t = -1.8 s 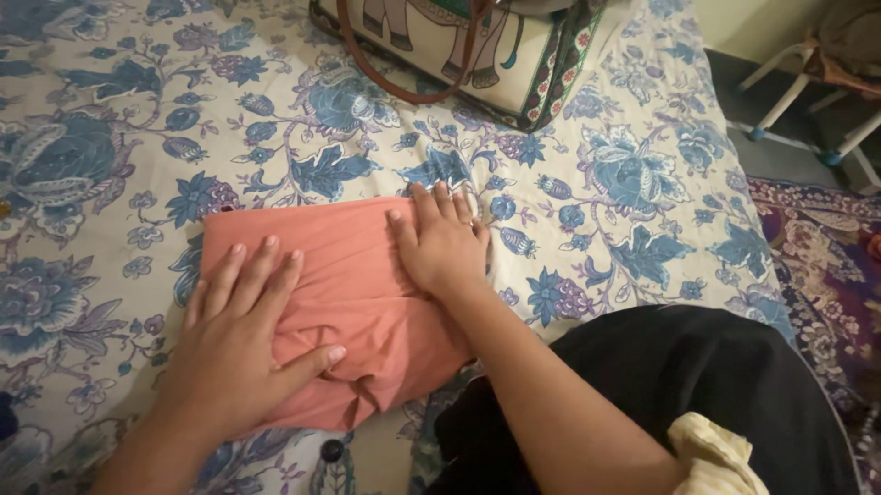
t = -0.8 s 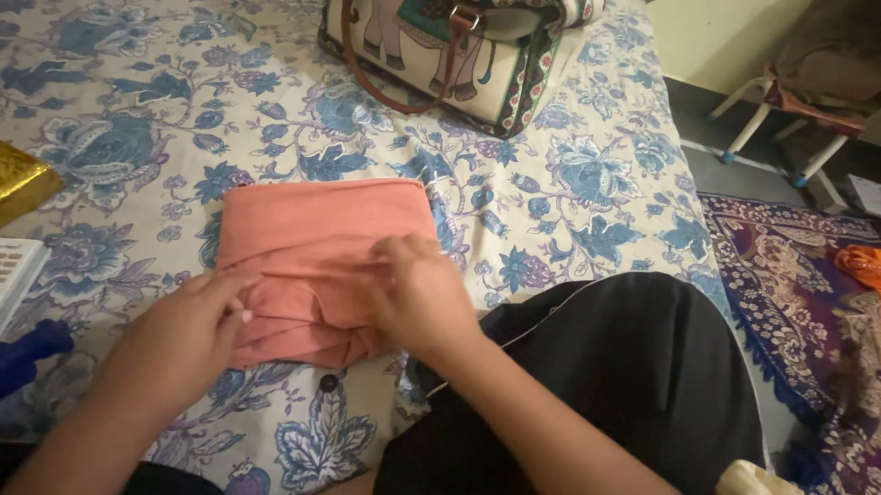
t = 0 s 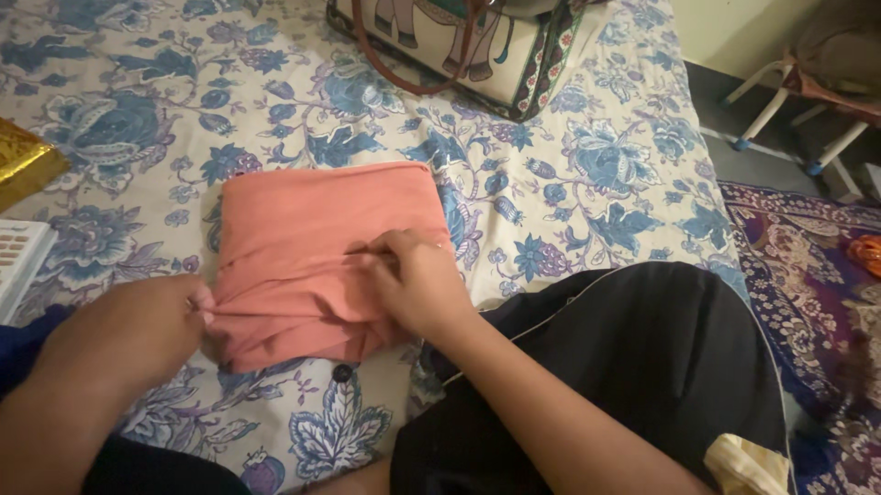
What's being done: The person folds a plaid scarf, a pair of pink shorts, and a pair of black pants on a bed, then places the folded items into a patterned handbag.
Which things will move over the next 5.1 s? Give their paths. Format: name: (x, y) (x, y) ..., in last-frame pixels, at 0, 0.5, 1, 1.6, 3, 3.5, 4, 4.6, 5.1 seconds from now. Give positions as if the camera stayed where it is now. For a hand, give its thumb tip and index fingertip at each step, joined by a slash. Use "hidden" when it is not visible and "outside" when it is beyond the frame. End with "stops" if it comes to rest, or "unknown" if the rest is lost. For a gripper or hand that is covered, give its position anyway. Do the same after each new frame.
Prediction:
left hand: (204, 314)/(204, 311) (185, 336)/(192, 337) (277, 320)/(265, 301) (255, 343)/(259, 304) (217, 267)/(215, 244) (257, 279)/(244, 228) (342, 294)/(304, 221) (370, 300)/(345, 230) (413, 233)/(377, 173)
right hand: (370, 262)/(374, 251) (384, 249)/(389, 240) (360, 315)/(361, 302) (378, 334)/(380, 288) (233, 444)/(218, 424) (267, 408)/(237, 351) (420, 352)/(411, 297) (445, 291)/(464, 266) (426, 248)/(447, 256)

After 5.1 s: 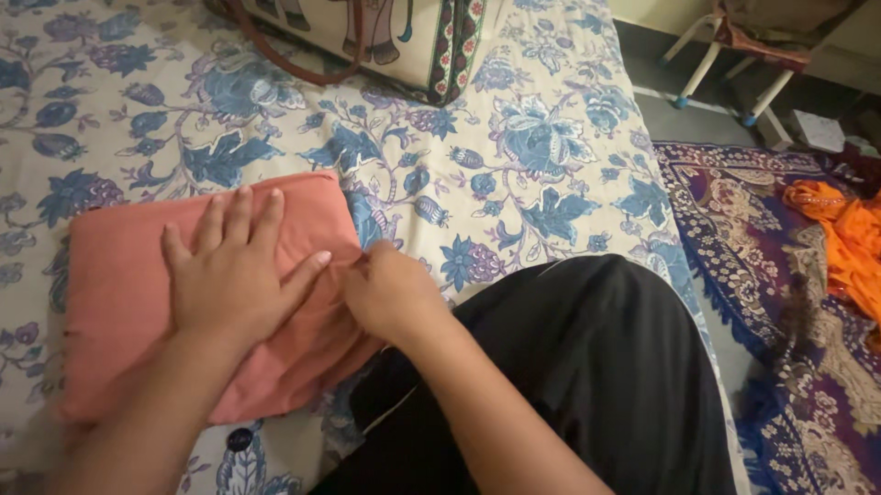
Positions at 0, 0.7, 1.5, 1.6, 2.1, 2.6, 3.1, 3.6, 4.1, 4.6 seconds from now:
pink shorts: (218, 302) (224, 311) (176, 272) (224, 321) (216, 322) (228, 307) (279, 282) (264, 86) outside outside
elephant-patterned handbag: (365, 25) (365, 25) (365, 25) (365, 25) (365, 25) (365, 25) (365, 25) (365, 25) outside outside
left hand: (322, 260)/(271, 194) (129, 305)/(101, 301) outside (6, 331)/(4, 285) (97, 356)/(78, 278) (176, 357)/(134, 232) (249, 330)/(232, 248) (216, 169)/(225, 133) outside (389, 61)/(405, 27)
right hand: (339, 275)/(369, 278) (317, 258)/(338, 264) (333, 219)/(318, 181) (350, 254)/(343, 210) (297, 289)/(326, 213) (245, 299)/(253, 256) (257, 262)/(298, 273) (263, 76)/(290, 72) outside outside

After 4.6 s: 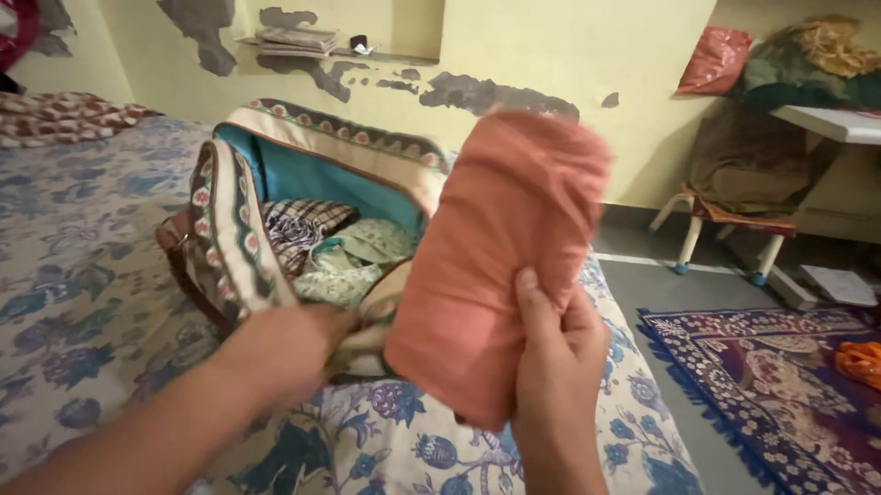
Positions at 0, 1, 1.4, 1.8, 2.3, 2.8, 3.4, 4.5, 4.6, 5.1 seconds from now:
pink shorts: (498, 261) hidden (309, 486) (164, 413) (128, 486) (159, 468) outside outside stops
elephant-patterned handbag: (314, 247) outside (258, 488) (289, 453) (302, 442) (302, 442) (302, 442) (302, 442) (294, 455) outside
left hand: (338, 366)/(357, 323) outside outside (139, 376)/(133, 401) (163, 351)/(181, 371) (153, 424)/(116, 400) (269, 480)/(208, 366) outside/(166, 475) outside outside
right hand: (534, 273)/(520, 266) (298, 375)/(308, 364) (378, 345)/(398, 317) (262, 302)/(281, 279) (258, 316)/(284, 328) (334, 338)/(316, 326) (239, 425)/(266, 337) (254, 431)/(289, 364) (306, 387)/(331, 315) (330, 415)/(325, 384)

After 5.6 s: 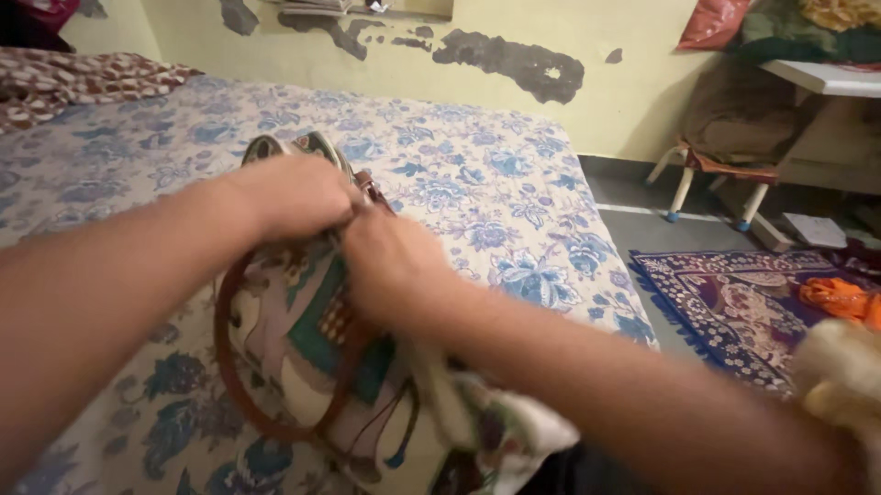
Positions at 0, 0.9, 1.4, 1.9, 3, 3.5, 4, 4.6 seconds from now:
elephant-patterned handbag: (365, 330) (377, 187) (376, 210) stops
black drawstring pants: hidden hidden outside outside hidden hidden outside (368, 437)
left hand: (331, 219)/(340, 221) (274, 293)/(288, 226) outside outside unknown
right hand: (372, 296)/(375, 274) (361, 237)/(356, 201) outside outside unknown

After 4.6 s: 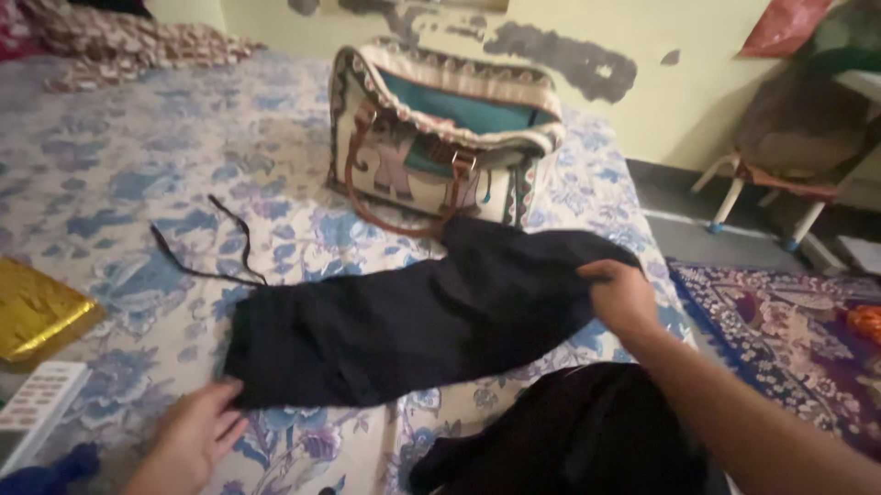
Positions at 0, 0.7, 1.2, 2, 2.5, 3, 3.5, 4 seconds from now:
black drawstring pants: (440, 316) (450, 333) (447, 328) (446, 335) (420, 341) stops
left hand: (226, 358)/(231, 364) (285, 400)/(244, 379) (300, 435)/(298, 407) (296, 403)/(282, 422) (189, 385)/(174, 425) (218, 382)/(208, 352) (224, 385)/(192, 337) (232, 404)/(221, 342)
right hand: (599, 286)/(582, 269) (376, 422)/(348, 349) (354, 415)/(333, 321) (335, 464)/(304, 395) (374, 404)/(341, 361) (420, 373)/(405, 349) (478, 338)/(472, 318) (508, 315)/(509, 299)

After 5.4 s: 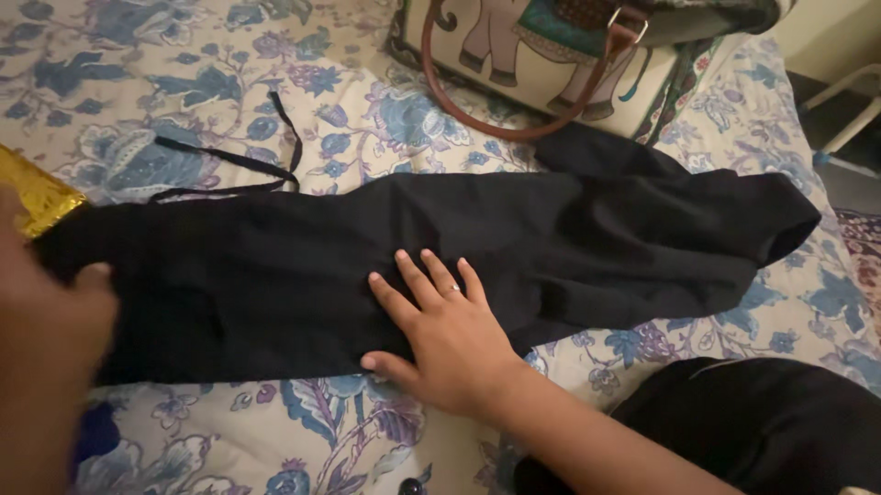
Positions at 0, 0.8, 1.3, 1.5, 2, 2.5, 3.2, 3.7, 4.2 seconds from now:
black drawstring pants: (434, 261) (428, 271) (420, 273) (441, 265) (451, 261) (429, 253) (370, 259) (343, 274) (350, 283)
left hand: (118, 267)/(43, 212) (356, 304)/(313, 244) (382, 313)/(361, 241) (429, 296)/(401, 229) (430, 296)/(394, 233) (333, 213)/(362, 220) (182, 224)/(197, 211) (97, 282)/(80, 263) (79, 304)/(56, 271)
right hand: (366, 364)/(378, 275) (485, 248)/(531, 209) (585, 274)/(619, 211) (637, 251)/(714, 188) (726, 198)/(743, 180) (450, 372)/(429, 359) (511, 266)/(546, 226) (459, 309)/(506, 209) (441, 356)/(425, 305)

